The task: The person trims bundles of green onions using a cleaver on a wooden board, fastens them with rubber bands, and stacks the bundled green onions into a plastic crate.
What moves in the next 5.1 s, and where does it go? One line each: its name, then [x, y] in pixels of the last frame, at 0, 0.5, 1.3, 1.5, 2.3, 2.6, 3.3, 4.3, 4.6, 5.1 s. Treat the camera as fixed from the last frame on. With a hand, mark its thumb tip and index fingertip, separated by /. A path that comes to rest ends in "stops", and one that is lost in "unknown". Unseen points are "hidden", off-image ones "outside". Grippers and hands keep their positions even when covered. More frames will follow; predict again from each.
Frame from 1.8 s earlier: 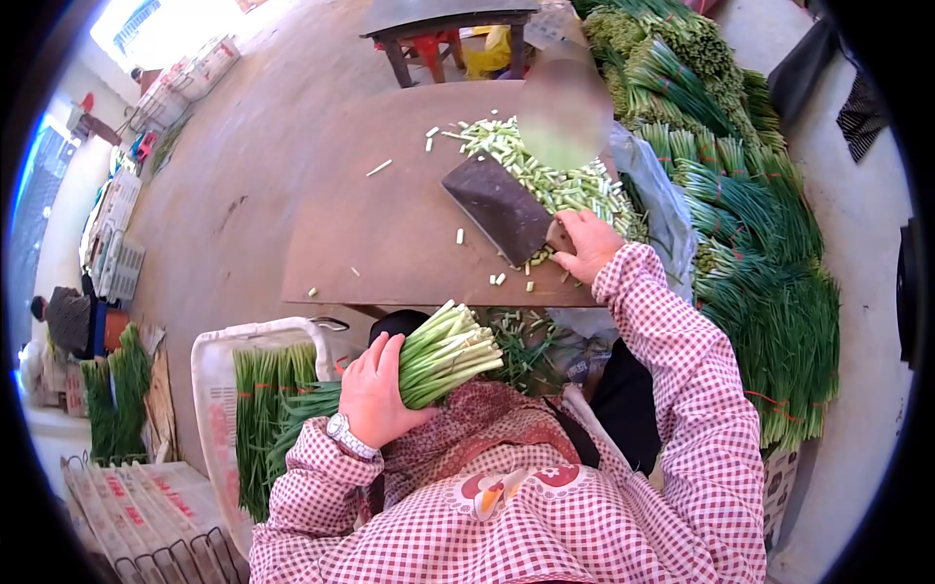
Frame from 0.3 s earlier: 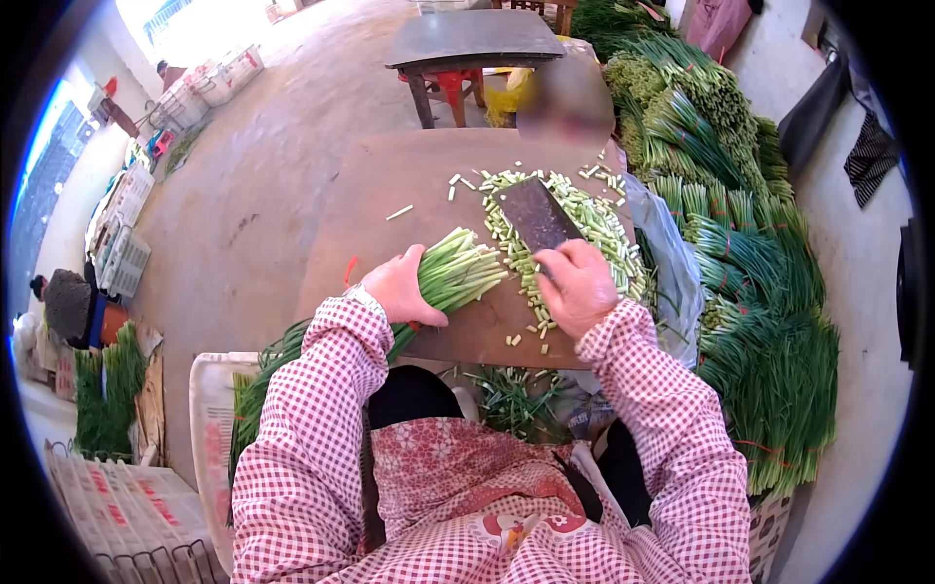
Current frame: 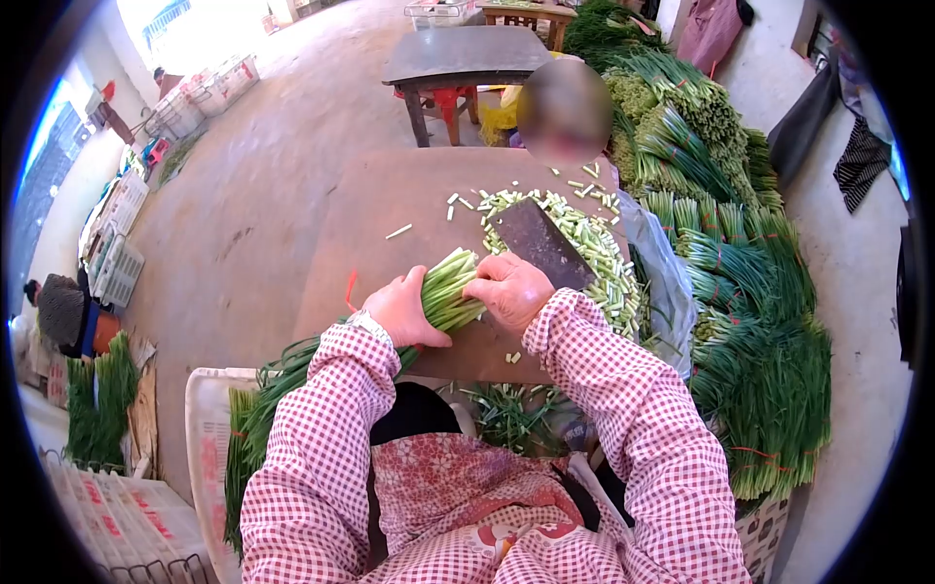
cleaver with wooden handle: [546, 248] [546, 248] [546, 248] [546, 261] [589, 300] [602, 281] [528, 329] [552, 261] [538, 305] [513, 334]
green onion bundle with red tie: [373, 328] [380, 352] [365, 377] [365, 378] [372, 357] [381, 369] [372, 372] [383, 371] [379, 370] [366, 372]
left hand: [445, 343]/[422, 277] [459, 374]/[437, 291] [474, 384]/[445, 304] [476, 376]/[453, 312] [477, 367]/[438, 283] [482, 366]/[455, 297] [478, 356]/[452, 307] [473, 369]/[447, 309] [472, 366]/[448, 304] [471, 364]/[448, 313]
right hand: [482, 297]/[478, 289] [574, 336]/[576, 319] [574, 348]/[587, 315] [577, 336]/[586, 297] [597, 368]/[601, 329] [600, 336]/[600, 316] [570, 380]/[571, 347] [591, 318]/[583, 277] [584, 350]/[579, 303] [569, 382]/[568, 354]

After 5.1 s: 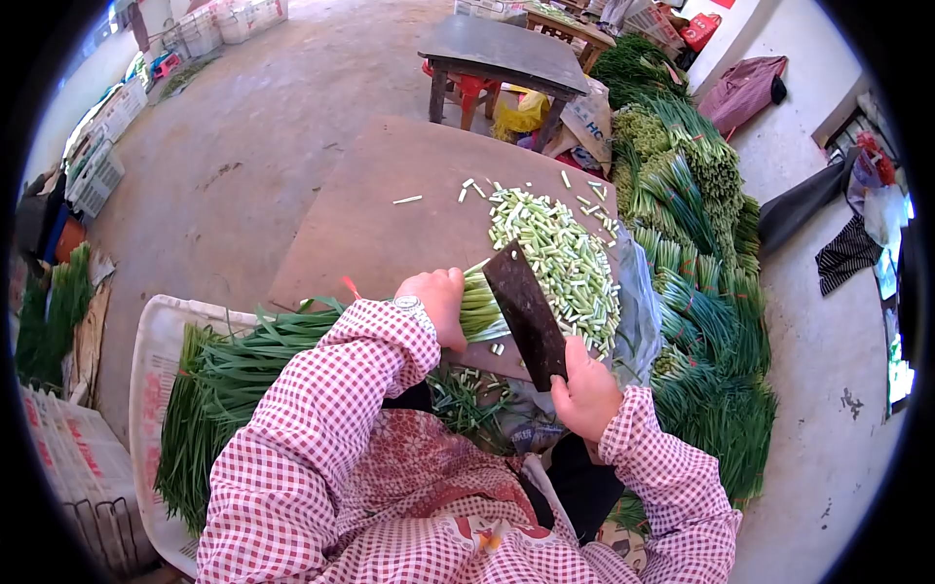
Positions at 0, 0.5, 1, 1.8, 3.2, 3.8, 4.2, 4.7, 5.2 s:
cleaver with wooden handle: [529, 321] [519, 303] [508, 292] [491, 270] [480, 251] [519, 287] stops
green onion bundle with red tie: [351, 333] [358, 325] [358, 325] [371, 326] [344, 337] [332, 393] [334, 411] [379, 364] [433, 371]
left hand: [460, 345]/[447, 291] [459, 340]/[451, 287] [458, 334]/[455, 284] [461, 346]/[459, 285] [461, 343]/[454, 286] [436, 492]/[455, 456] [346, 451]/[374, 428] [370, 411]/[414, 384] [424, 394]/[460, 378]
right hand: [558, 380]/[564, 353] [548, 365]/[563, 329] [539, 359]/[551, 327] [516, 324]/[518, 302] [499, 324]/[507, 295] [422, 398]/[409, 378] [419, 502]/[403, 417] [461, 517]/[454, 434] [554, 434]/[535, 426]

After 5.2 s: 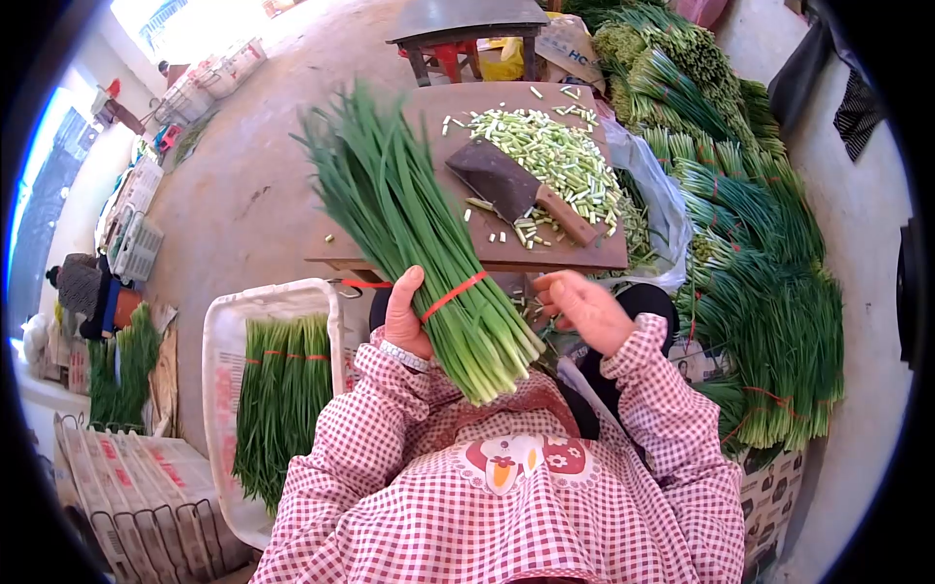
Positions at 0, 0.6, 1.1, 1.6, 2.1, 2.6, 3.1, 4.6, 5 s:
green onion bundle with red tie: [419, 248] [408, 249] [321, 238] [336, 265] [340, 277] [371, 268] [342, 250] [432, 308] [430, 302]
left hand: [411, 265]/[451, 255] [431, 288]/[446, 269] [311, 246]/[345, 225] [283, 263]/[325, 229] [281, 275]/[330, 232] [299, 258]/[353, 217] [320, 285]/[354, 274] [377, 338]/[388, 315] [392, 322]/[397, 312]
right hand: [549, 287]/[539, 292] [505, 355]/[500, 349] [580, 405]/[583, 397] [568, 383]/[581, 353] [421, 336]/[423, 287] [488, 396]/[489, 383] [479, 371]/[466, 349] [532, 300]/[513, 299] [624, 273]/[630, 258]

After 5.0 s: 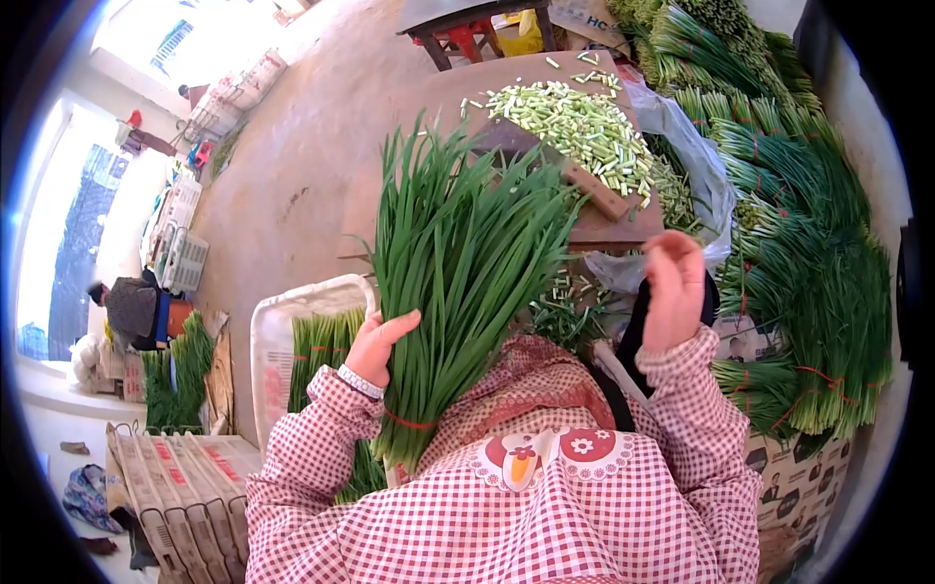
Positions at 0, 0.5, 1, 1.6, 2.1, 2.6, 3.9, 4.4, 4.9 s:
green onion bundle with red tie: [453, 292] [463, 283] [458, 286] [486, 303] [450, 304] [346, 201] [460, 188] [448, 203] [409, 213]
left hand: [414, 316]/[422, 305] [423, 316]/[428, 303] [416, 319]/[422, 309] [456, 391]/[460, 332] [397, 345]/[417, 313] [274, 180]/[312, 168] [400, 161]/[449, 140] [383, 182]/[431, 157] [345, 222]/[408, 181]
right hand: [654, 250]/[660, 232] [479, 361]/[478, 334] [467, 350]/[466, 337] [502, 336]/[484, 315] [534, 317]/[517, 311] [500, 312]/[491, 268] [592, 257]/[607, 211] [584, 262]/[602, 229] [529, 402]/[539, 378]

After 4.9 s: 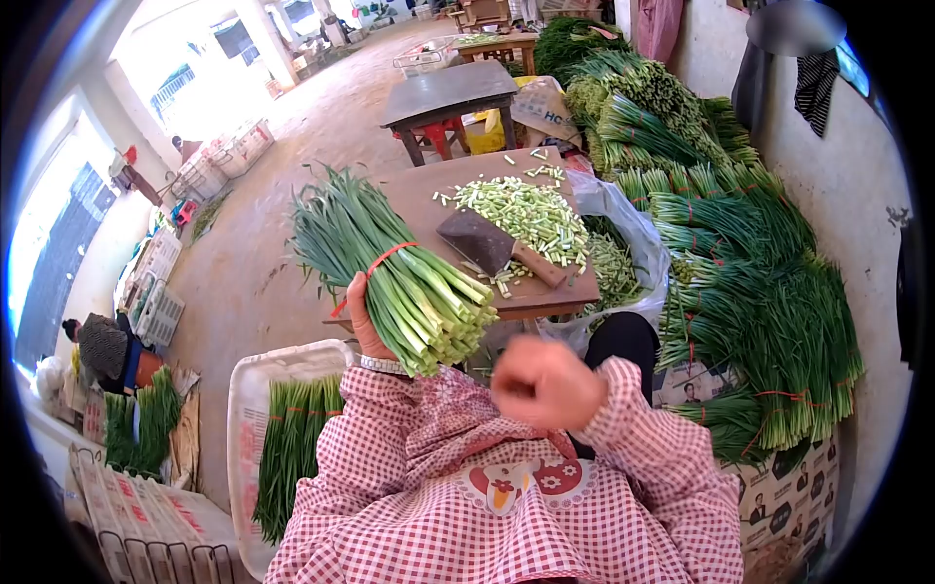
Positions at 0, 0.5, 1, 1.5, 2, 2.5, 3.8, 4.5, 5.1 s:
green onion bundle with red tie: [397, 274] [616, 305] outside outside outside outside hidden hidden hidden
green onion bundle with long-tailed red tie: [723, 437] [723, 437] [723, 437] [723, 437] [723, 437] [726, 437] [552, 253] [386, 365] [387, 335]
left hand: [355, 272]/[400, 248] [586, 277]/[632, 303] [725, 463]/[703, 487] [670, 338]/[670, 346] [647, 406]/[650, 404] [658, 406]/[659, 413] [625, 499]/[666, 486] [433, 402]/[402, 336] [410, 373]/[383, 307]
right hand: [492, 404]/[498, 387] [670, 386]/[659, 307] outside outside [682, 554]/[685, 558] [685, 443]/[687, 453] [622, 402]/[621, 331] [527, 279]/[530, 252] [519, 285]/[510, 254]

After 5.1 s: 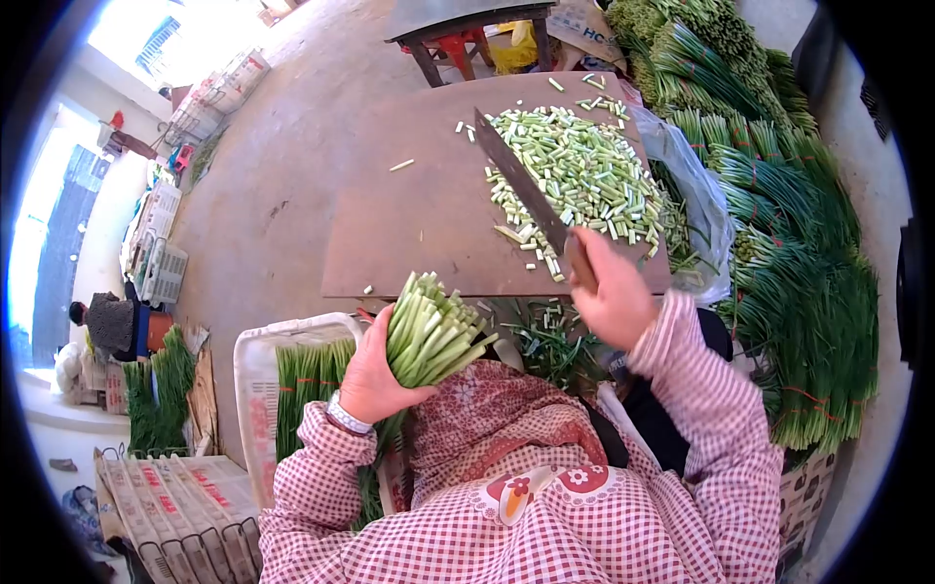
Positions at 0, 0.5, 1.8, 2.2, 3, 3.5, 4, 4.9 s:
cleaver with wooden handle: [529, 193] [562, 174] [493, 229] [497, 224] [477, 217] [470, 207] [460, 201] [474, 207]
green onion bundle with long-tailed red tie: [402, 365] [382, 283] [373, 284] [360, 277] [357, 284] [361, 274] [361, 275] [377, 356]
left hand: [433, 388]/[393, 302] [439, 298]/[409, 211] [473, 281]/[417, 206] [458, 265]/[426, 208] [454, 259]/[429, 222] [454, 255]/[433, 221] [452, 258]/[434, 220] [472, 407]/[456, 356]
right hand: [583, 288]/[573, 240] [589, 292]/[598, 244] [527, 281]/[535, 263] [531, 262]/[538, 241] [533, 274]/[533, 244] [520, 259]/[522, 222] [499, 233]/[496, 207] [447, 298]/[457, 294]

